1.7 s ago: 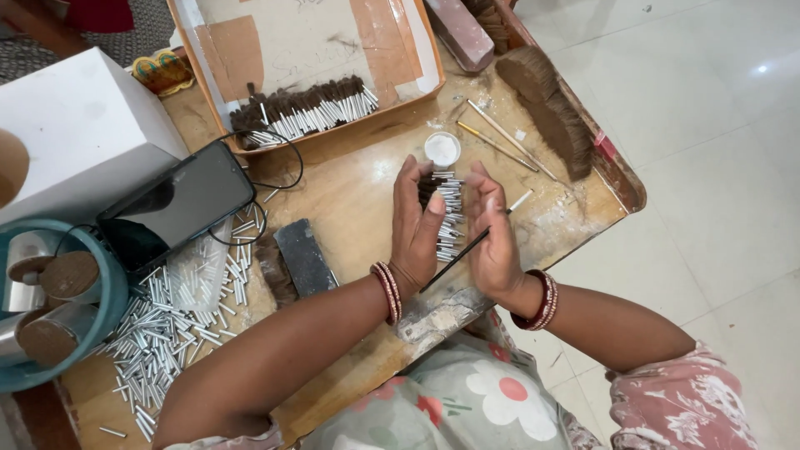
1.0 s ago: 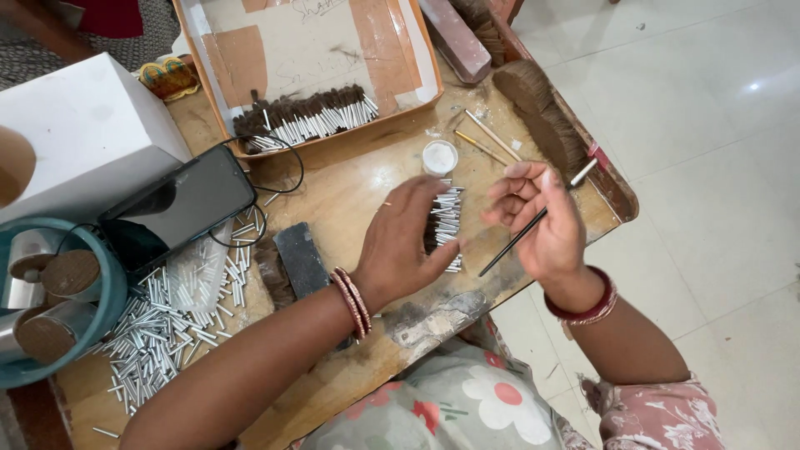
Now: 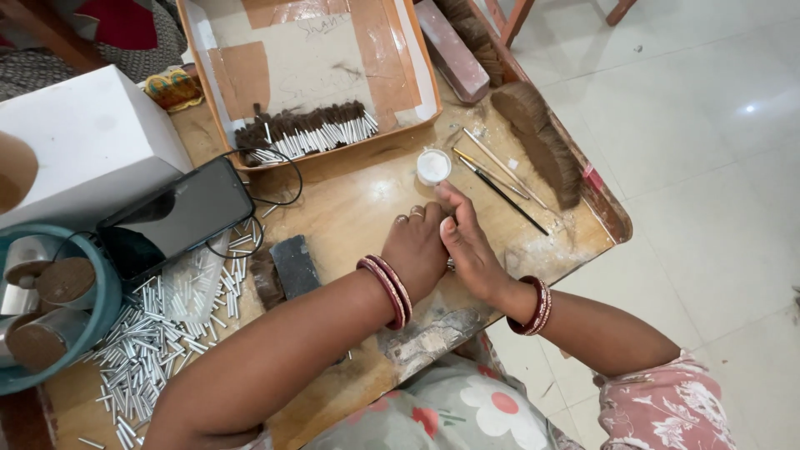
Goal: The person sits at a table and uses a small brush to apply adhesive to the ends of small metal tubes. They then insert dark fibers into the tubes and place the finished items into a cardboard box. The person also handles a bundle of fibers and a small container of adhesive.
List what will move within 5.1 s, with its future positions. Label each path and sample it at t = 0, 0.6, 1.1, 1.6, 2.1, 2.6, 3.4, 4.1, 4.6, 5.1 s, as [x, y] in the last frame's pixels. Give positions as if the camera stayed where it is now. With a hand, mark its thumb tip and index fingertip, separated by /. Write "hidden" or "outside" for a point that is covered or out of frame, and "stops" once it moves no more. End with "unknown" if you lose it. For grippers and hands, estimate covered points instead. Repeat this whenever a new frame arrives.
bundle of metal tubes with fiber tufts: [448, 250] [448, 223] [449, 200] [442, 252] [432, 256] [432, 259] [404, 272] [394, 261] [386, 225] [407, 245]
single metal tube with fiber tuft: hidden hidden hidden hidden hidden hidden [279, 99] [390, 70] [384, 116] [384, 116]
left hand: [440, 258]/[440, 225] [459, 236]/[456, 225] [460, 222]/[449, 224] [473, 277]/[477, 254] [469, 280]/[472, 258] [471, 285]/[475, 267] [432, 288]/[420, 284] [423, 273]/[414, 269] [416, 237]/[414, 214] [444, 267]/[445, 249]
right hand: [449, 224]/[443, 188] [461, 218]/[442, 196] [541, 249]/[523, 186] [424, 305]/[442, 241] [425, 285]/[433, 245] [424, 290]/[439, 254] [269, 85]/[288, 88] [378, 50]/[397, 58] [410, 306]/[367, 185] [399, 286]/[398, 237]

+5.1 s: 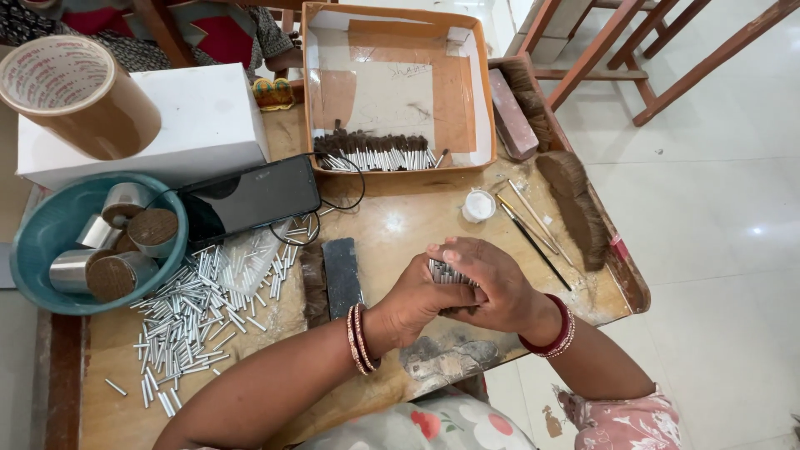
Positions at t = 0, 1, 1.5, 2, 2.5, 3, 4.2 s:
bundle of metal tubes with fiber tufts: [449, 271] [438, 283] [432, 283] [444, 285] [443, 291] [437, 292] [432, 288]
left hand: [477, 298]/[480, 282] [463, 304]/[458, 294] [455, 304]/[454, 294] [456, 301]/[462, 285] [453, 297]/[467, 279] [449, 293]/[463, 271] [448, 299]/[457, 286]
right hand: [433, 308]/[449, 257] [446, 272]/[456, 268] [445, 281]/[444, 270] [441, 294]/[433, 270] [468, 272]/[467, 242] [451, 276]/[454, 276] [456, 279]/[458, 273]

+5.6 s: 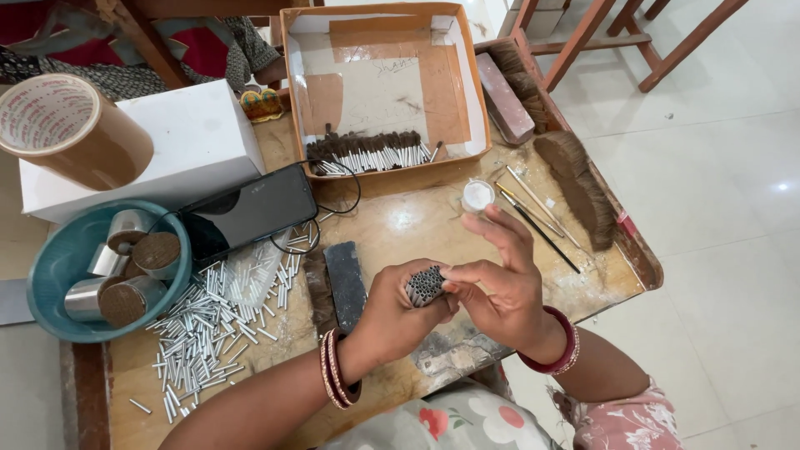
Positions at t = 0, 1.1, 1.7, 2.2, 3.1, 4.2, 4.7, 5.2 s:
bundle of metal tubes with fiber tufts: [425, 285] [441, 293] [447, 296] [462, 313] [439, 161] [445, 136] stops
dark gray rectangular slab: [348, 291] [348, 291] [348, 291] [348, 291] [348, 291] [368, 303] [418, 311] [401, 290]
left hand: [450, 300]/[457, 293] [462, 313]/[469, 300] [461, 317]/[467, 308] [470, 333]/[478, 318] [446, 156]/[460, 155] [364, 370]/[386, 231] [421, 385]/[435, 243] [330, 383]/[308, 264]
right hand: [449, 279]/[448, 273] [460, 274]/[456, 243] [460, 252]/[463, 251] [474, 269]/[471, 269] [528, 271]/[543, 267] [550, 304]/[550, 296] [554, 305]/[549, 302] [536, 364]/[542, 360]

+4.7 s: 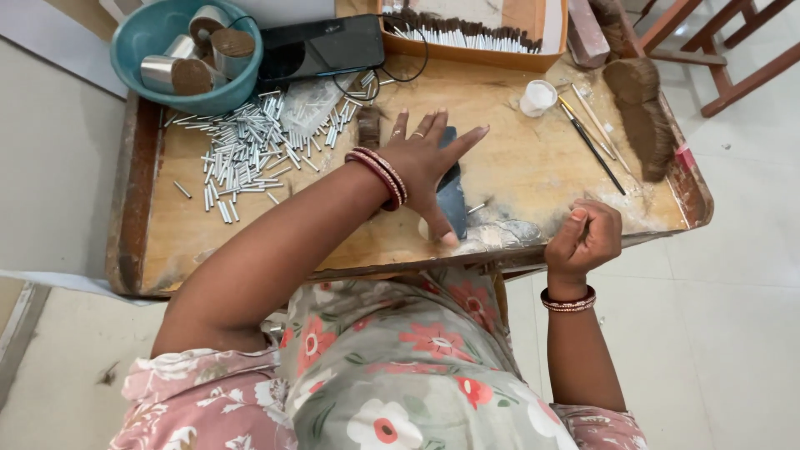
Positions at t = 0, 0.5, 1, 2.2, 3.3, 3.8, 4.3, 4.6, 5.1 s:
dark gray rectangular slab: [451, 185] [447, 163] stops
narrow strip of brown fibers: [369, 135] [367, 165] [382, 145] [416, 116] stops
thick bunch of brown fibers: [650, 141] [650, 141] [650, 141] [650, 141] [631, 147] [636, 162] [643, 170] [654, 162] [646, 159]
left hand: [440, 248]/[483, 123] [359, 230]/[366, 111] [384, 188]/[383, 103] [339, 192]/[331, 142] [613, 132]/[623, 122] [601, 136]/[609, 126] [662, 117]/[639, 115] [695, 140]/[650, 122] [694, 205]/[675, 151]
right hand: [580, 205]/[574, 208] [546, 275]/[552, 276] [501, 280]/[517, 269] [538, 294]/[542, 292] [633, 168]/[629, 119] [640, 189]/[632, 154] [637, 201]/[622, 141] [634, 184]/[620, 150] [644, 163]/[638, 149]

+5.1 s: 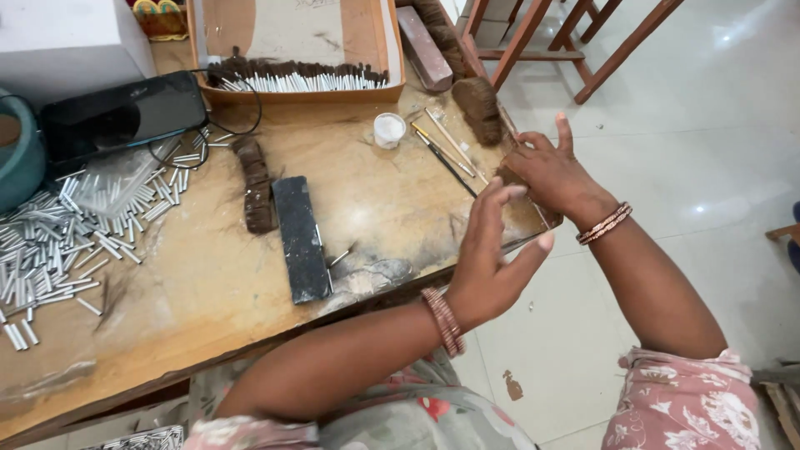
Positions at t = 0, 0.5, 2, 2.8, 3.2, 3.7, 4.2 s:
thick bunch of brown fibers: [516, 176] [525, 163] [245, 291] [287, 275] [293, 271] [281, 280] [292, 275]
left hand: [545, 241]/[519, 189] [162, 343]/[129, 312] [137, 208]/[247, 224] [270, 312]/[254, 285] [285, 313]/[253, 275] [275, 329]/[234, 267] [283, 301]/[275, 265]
right hand: [514, 181]/[507, 168] [519, 180]/[519, 160] [253, 327]/[242, 273] [315, 287]/[313, 249] [293, 335]/[269, 248] [300, 297]/[266, 254] [303, 295]/[278, 268]

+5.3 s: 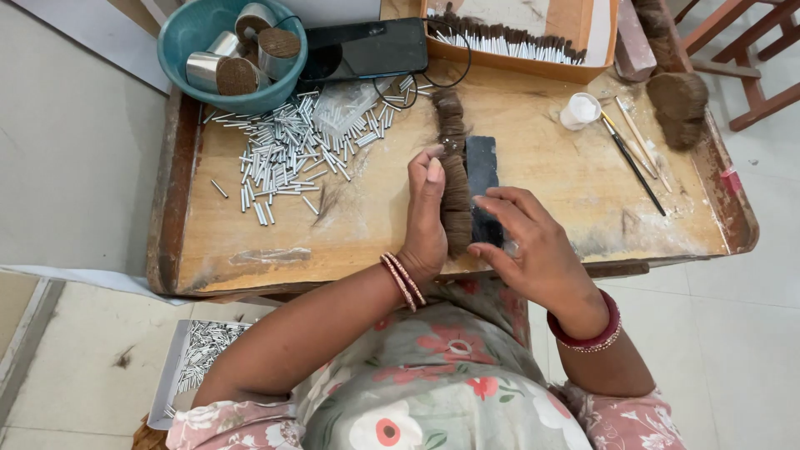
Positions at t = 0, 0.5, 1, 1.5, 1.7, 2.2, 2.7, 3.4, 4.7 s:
thick bunch of brown fibers: [458, 207] [454, 210] [461, 211] [458, 210] [458, 205] [459, 219] [459, 219] [459, 219] [453, 224]
left hand: [435, 169]/[444, 148] [439, 140]/[453, 124] [382, 173]/[412, 150] [425, 212]/[444, 173] [426, 206]/[446, 170] [405, 188]/[408, 154] [403, 222]/[382, 187] [405, 221]/[390, 192] [430, 237]/[440, 188]
right hand: [475, 250]/[480, 200] [455, 220]/[454, 170] [463, 255]/[468, 241] [462, 253]/[472, 241] [457, 256]/[461, 214] [616, 120]/[620, 119] [577, 121]/[587, 119] [576, 107]/[581, 110] [460, 262]/[470, 231]

